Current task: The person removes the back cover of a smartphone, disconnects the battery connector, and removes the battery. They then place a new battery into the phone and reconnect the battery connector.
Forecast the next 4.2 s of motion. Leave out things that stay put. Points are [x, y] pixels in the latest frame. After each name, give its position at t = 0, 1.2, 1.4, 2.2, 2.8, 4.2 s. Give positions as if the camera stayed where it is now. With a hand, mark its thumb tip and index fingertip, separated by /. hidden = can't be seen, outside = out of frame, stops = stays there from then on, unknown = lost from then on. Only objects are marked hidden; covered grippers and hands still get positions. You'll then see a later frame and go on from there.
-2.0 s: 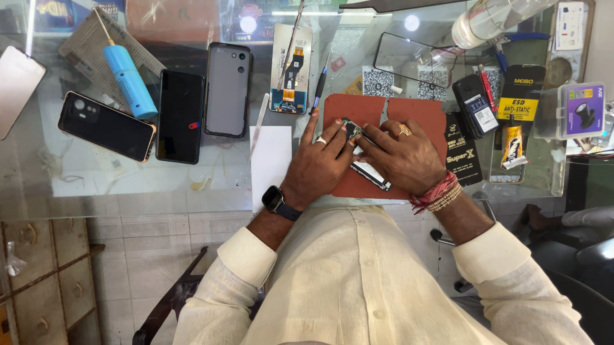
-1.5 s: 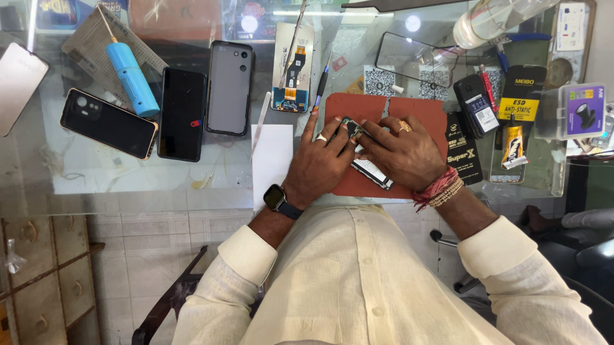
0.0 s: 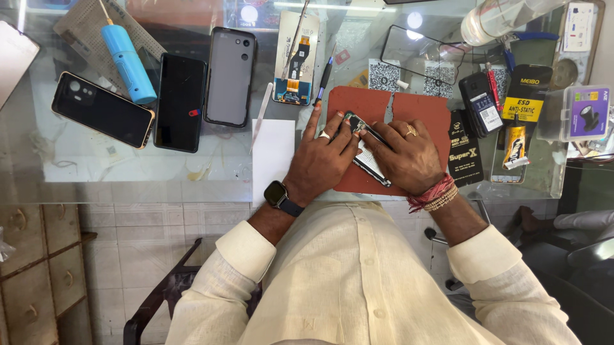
left hand: [359, 151]/[355, 133] [352, 158]/[352, 153] [356, 159]/[357, 154] [347, 161]/[347, 152] [363, 160]/[357, 153] [365, 165]/[359, 156]

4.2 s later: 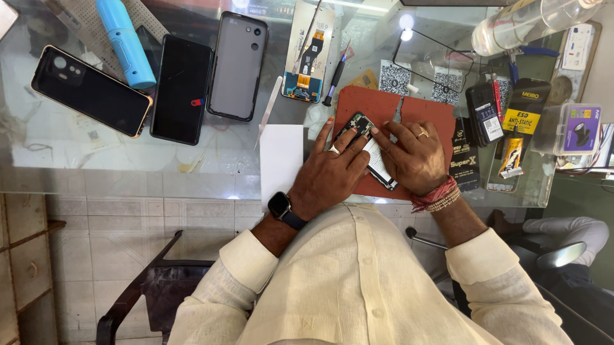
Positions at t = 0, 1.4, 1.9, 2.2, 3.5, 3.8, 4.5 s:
white rectangular sheet: [282, 167] [282, 167] [282, 167] [282, 167] [282, 167] [282, 167] [267, 155]
left hand: [368, 167]/[362, 157] [369, 170]/[366, 153] [367, 169]/[366, 150] [357, 157]/[357, 145] [349, 166]/[348, 150] [340, 189]/[334, 174] [299, 207]/[287, 166]

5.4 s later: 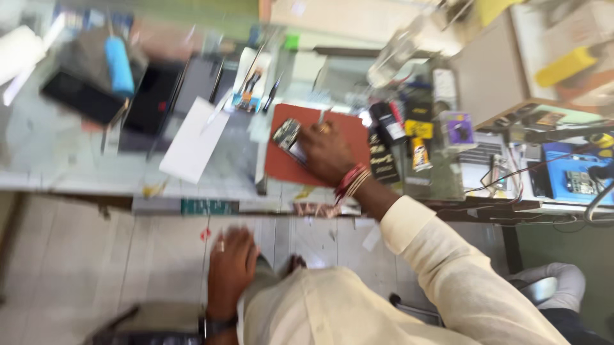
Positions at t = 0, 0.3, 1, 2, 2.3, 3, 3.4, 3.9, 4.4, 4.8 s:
opened smartphone: [298, 145] [295, 146] [300, 143] [297, 145] [297, 149] [302, 152] [304, 149] [307, 153] [306, 151] [300, 148]
white rectangular sheet: [194, 140] [194, 140] [194, 140] [198, 144] [163, 140] [198, 157] stops
left hand: [260, 242]/[254, 229] [265, 293]/[259, 273] [210, 227]/[198, 232] [204, 155]/[193, 128] [158, 153]/[154, 138] [175, 164]/[158, 141] [172, 229]/[145, 217] outside/[234, 341] [244, 298]/[233, 279] [262, 198]/[263, 167]
right hand: [308, 152]/[303, 142] [305, 152]/[301, 141] [305, 148]/[299, 136] [303, 150]/[297, 140] [304, 153]/[299, 142] [292, 158]/[297, 151] [292, 148]/[296, 140] [291, 147]/[299, 137] [288, 152]/[295, 147] [290, 151]/[291, 136]

